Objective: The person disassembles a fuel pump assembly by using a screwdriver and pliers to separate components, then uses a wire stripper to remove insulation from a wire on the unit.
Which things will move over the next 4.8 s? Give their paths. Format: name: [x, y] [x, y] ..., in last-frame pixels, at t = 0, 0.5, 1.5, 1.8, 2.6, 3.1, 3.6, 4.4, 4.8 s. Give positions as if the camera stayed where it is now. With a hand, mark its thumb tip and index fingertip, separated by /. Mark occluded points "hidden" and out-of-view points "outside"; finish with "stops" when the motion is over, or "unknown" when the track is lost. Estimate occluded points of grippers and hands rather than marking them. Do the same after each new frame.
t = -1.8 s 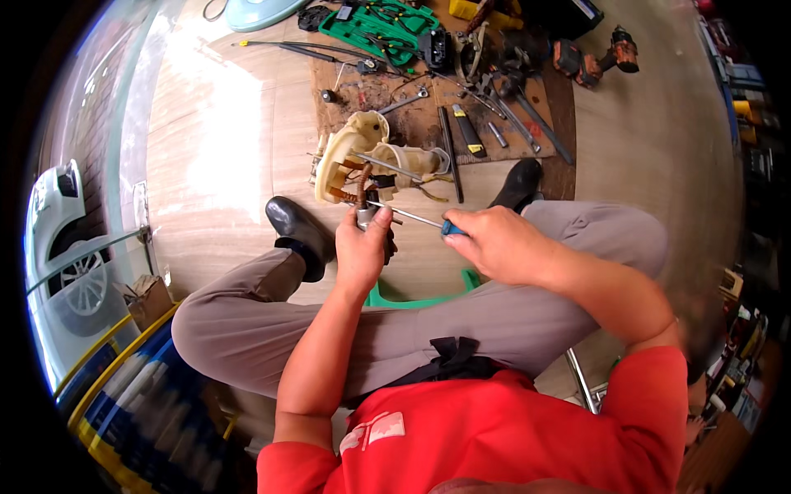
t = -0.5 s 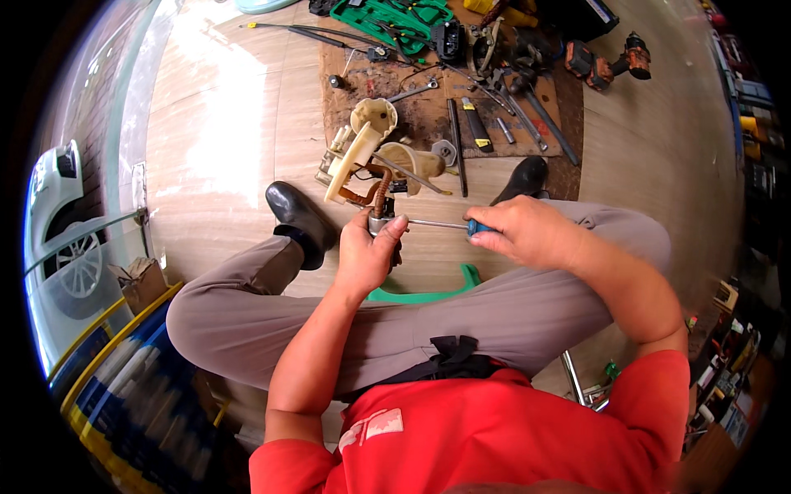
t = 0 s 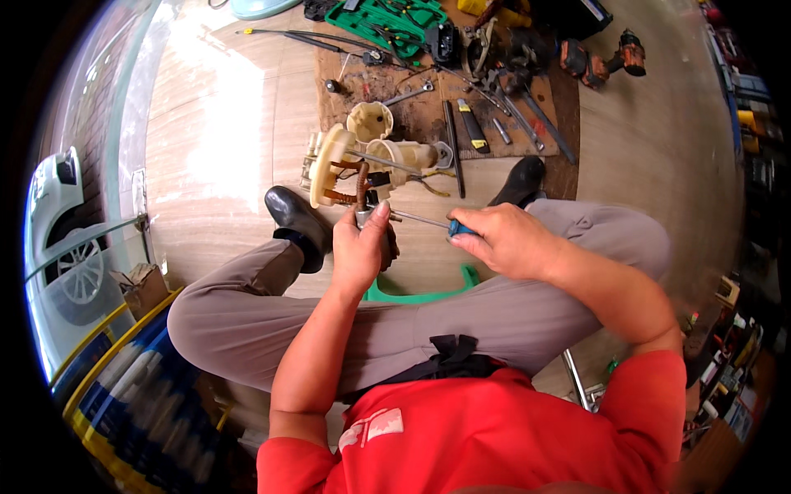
fuel pump assembly: [356, 179] [364, 167] [352, 162] [347, 163] [342, 168] [336, 175] stops
blue-handled screwdriver: [439, 224] [448, 207] [462, 210] [462, 213] [459, 220] [441, 222] [437, 219] [439, 219] [427, 212]
left hand: [388, 204]/[385, 216] [398, 205]/[384, 214] [401, 214]/[382, 196] [401, 214]/[378, 194] [399, 215]/[375, 196] [387, 208]/[371, 207] [382, 202]/[372, 204] [383, 203]/[373, 210] [383, 195]/[378, 205]
right hand: [457, 243]/[460, 228] [470, 224]/[469, 203] [490, 226]/[486, 215] [486, 227]/[478, 211] [478, 231]/[479, 224] [457, 241]/[463, 217] [453, 238]/[457, 211] [454, 237]/[458, 210] [439, 232]/[442, 204]

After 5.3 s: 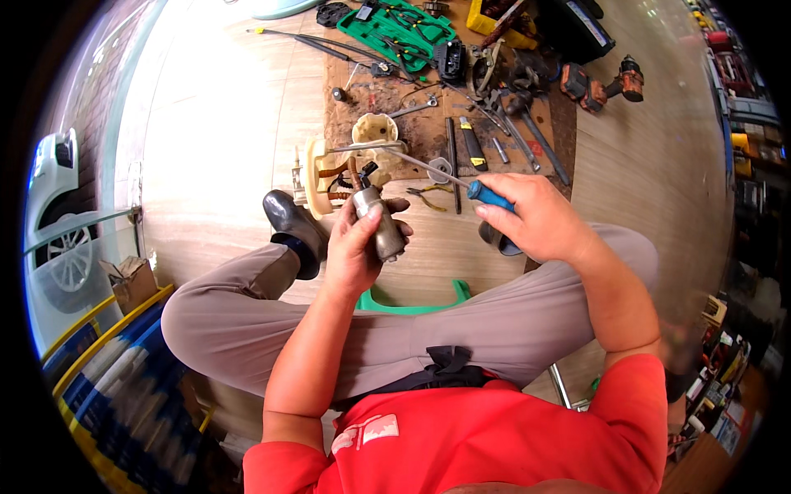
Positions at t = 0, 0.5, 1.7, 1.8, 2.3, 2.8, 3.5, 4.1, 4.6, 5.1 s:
fuel pump assembly: [346, 183] [342, 174] [361, 174] [364, 175] [342, 168] [350, 172] [387, 178] [410, 188] [344, 194] [370, 162]
blue-handled screwdriver: [460, 183] [465, 191] [462, 223] [459, 227] [438, 230] [435, 206] [479, 173] [473, 144] [478, 135] hidden
left hand: [373, 208]/[379, 192] [402, 212]/[381, 192] [403, 220]/[388, 205] [400, 219]/[384, 208] [385, 207]/[369, 211] [387, 204]/[386, 212] [406, 242]/[414, 223] [434, 257]/[423, 242] [375, 224]/[367, 225] [385, 243]/[379, 228]
right hand: [481, 214]/[479, 186] [491, 216]/[489, 192] [489, 238]/[492, 235] [480, 242]/[488, 238] [458, 252]/[464, 230] [456, 228]/[467, 216] [476, 193]/[494, 181] [471, 174]/[478, 149] [488, 157]/[485, 145] [436, 191]/[427, 161]

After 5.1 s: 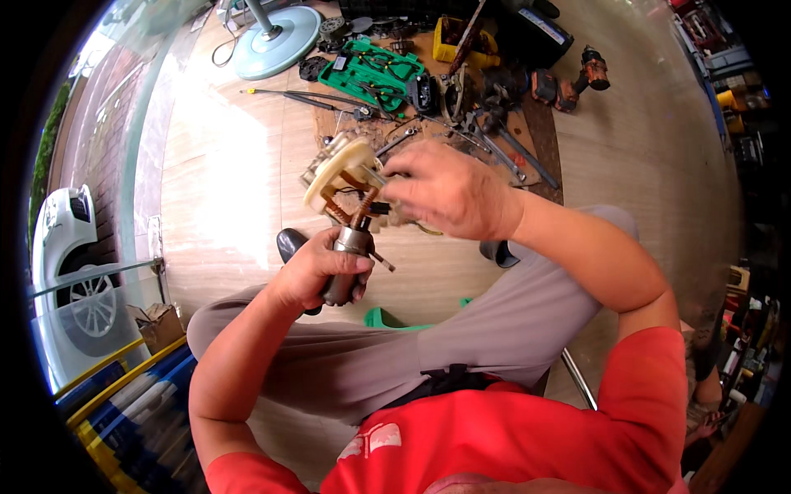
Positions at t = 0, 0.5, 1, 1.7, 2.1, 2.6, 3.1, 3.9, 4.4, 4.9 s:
fuel pump assembly: [349, 195] [379, 203] [382, 210] [392, 221] [387, 221] [390, 194] [390, 181] [385, 266] [391, 195] [409, 259]
left hand: [367, 259]/[365, 249] [382, 290]/[383, 271] [373, 304]/[373, 284] [362, 248]/[354, 237] [352, 231]/[347, 217] [349, 234]/[345, 222] [353, 225]/[344, 212] [342, 231]/[343, 214] [360, 265]/[348, 244] [373, 323]/[372, 303]
right hand: [403, 209]/[390, 187] [406, 239]/[389, 227] [403, 257]/[409, 246] [396, 247]/[411, 238] [396, 240]/[401, 233] [416, 230]/[401, 217] [403, 225]/[394, 213] [383, 262]/[376, 262] [404, 239]/[407, 231] [412, 304]/[425, 290]

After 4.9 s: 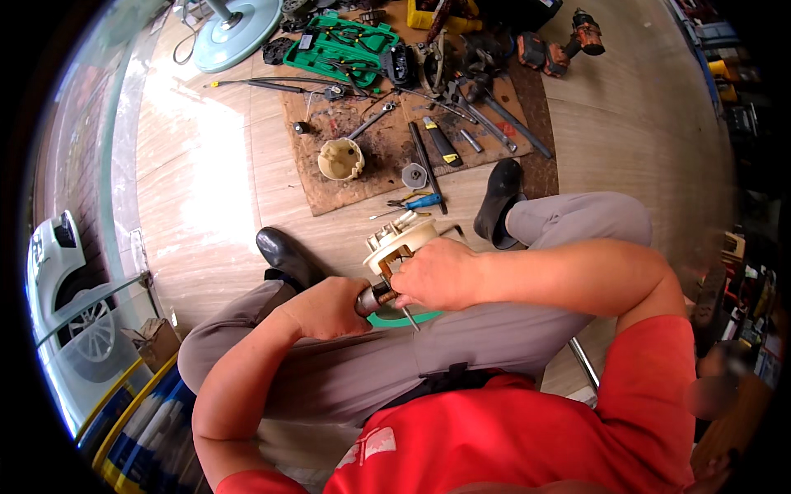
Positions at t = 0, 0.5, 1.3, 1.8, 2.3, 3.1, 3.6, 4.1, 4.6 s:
fuel pump assembly: [395, 256] [387, 272] [381, 228] [379, 230] [384, 218] [394, 226] [389, 272] [380, 217] [392, 220]
left hand: [364, 328]/[360, 306] [337, 255]/[337, 235] [381, 333]/[381, 309] [335, 257]/[336, 241] [372, 298]/[366, 269] [378, 323]/[380, 299] [345, 255]/[347, 245] [379, 322]/[377, 287] [361, 300]/[368, 276]
right hand: [403, 306]/[415, 288] [373, 277]/[397, 269] [399, 287]/[409, 268] [383, 284]/[407, 262] [404, 272]/[410, 251] [409, 279]/[419, 262] [392, 286]/[404, 278] [408, 257]/[407, 250] [405, 278]/[418, 259]

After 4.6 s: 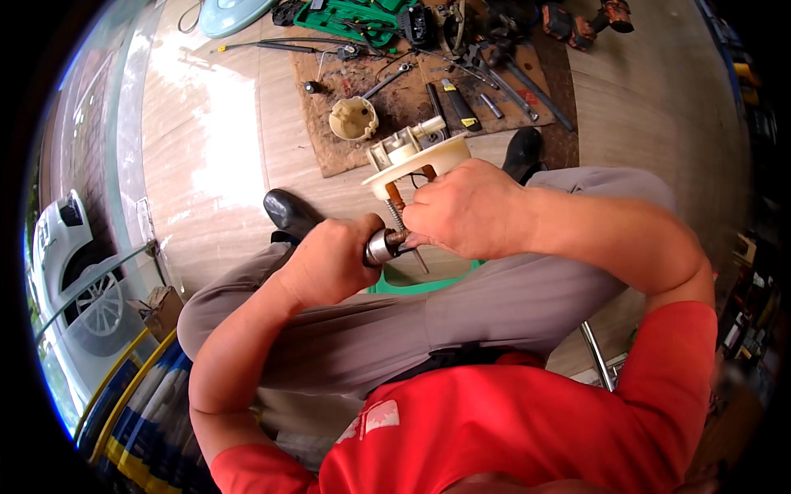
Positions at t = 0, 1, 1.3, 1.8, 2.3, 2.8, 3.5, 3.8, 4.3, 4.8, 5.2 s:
fuel pump assembly: [405, 183] [398, 152] [412, 145] [341, 157] [382, 160] [386, 169] [386, 183] [385, 187] [395, 198] [412, 230] [419, 243]
left hand: [369, 267]/[377, 241] [376, 243]/[361, 226] [356, 226]/[340, 211] [318, 207]/[308, 196] [343, 212]/[324, 185] [358, 228]/[345, 200] [351, 245]/[370, 233] [378, 261]/[374, 230] [383, 259]/[377, 219] [406, 302]/[386, 271] [392, 331]/[381, 300]
right hand: [417, 246]/[432, 225] [408, 214]/[404, 188] [422, 211]/[386, 171] [394, 256]/[379, 190] [409, 110]/[415, 115] [398, 161]/[403, 115] [402, 194]/[387, 129] [406, 188]/[393, 148] [406, 222]/[414, 211] [424, 277]/[439, 262] [449, 308]/[461, 288]

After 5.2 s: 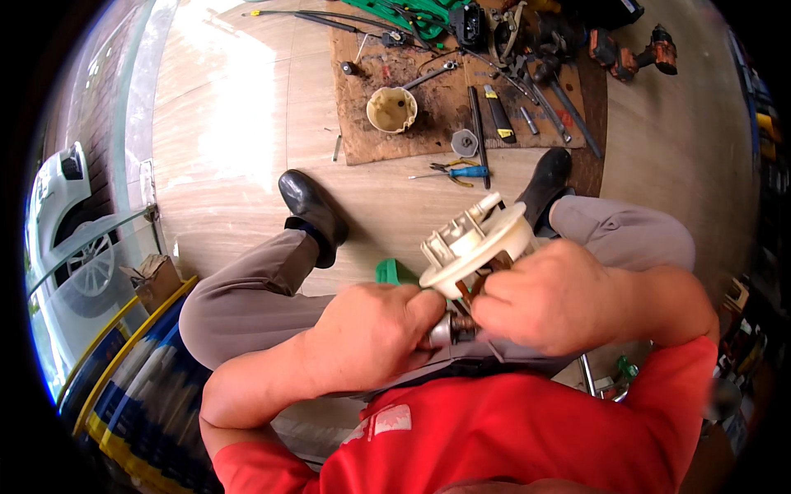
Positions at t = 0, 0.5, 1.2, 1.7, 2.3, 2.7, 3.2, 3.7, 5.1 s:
fuel pump assembly: [470, 262] [456, 223] [465, 222] [474, 256] [468, 252] [458, 236] [450, 197] [442, 168] [408, 145]
left hand: [426, 346]/[421, 315] [420, 293]/[415, 260] [436, 285]/[432, 245] [426, 340]/[434, 299] [430, 338]/[439, 298] [435, 301]/[432, 270] [432, 268]/[426, 248] [414, 263]/[409, 232] [398, 207]/[397, 187]
right hand: [492, 332]/[507, 314] [484, 265]/[481, 256] [471, 258]/[480, 245] [491, 316]/[512, 299] [498, 294]/[502, 284] [484, 253]/[482, 238] [512, 171]/[512, 145] [526, 132]/[539, 105] [514, 158]/[525, 127]

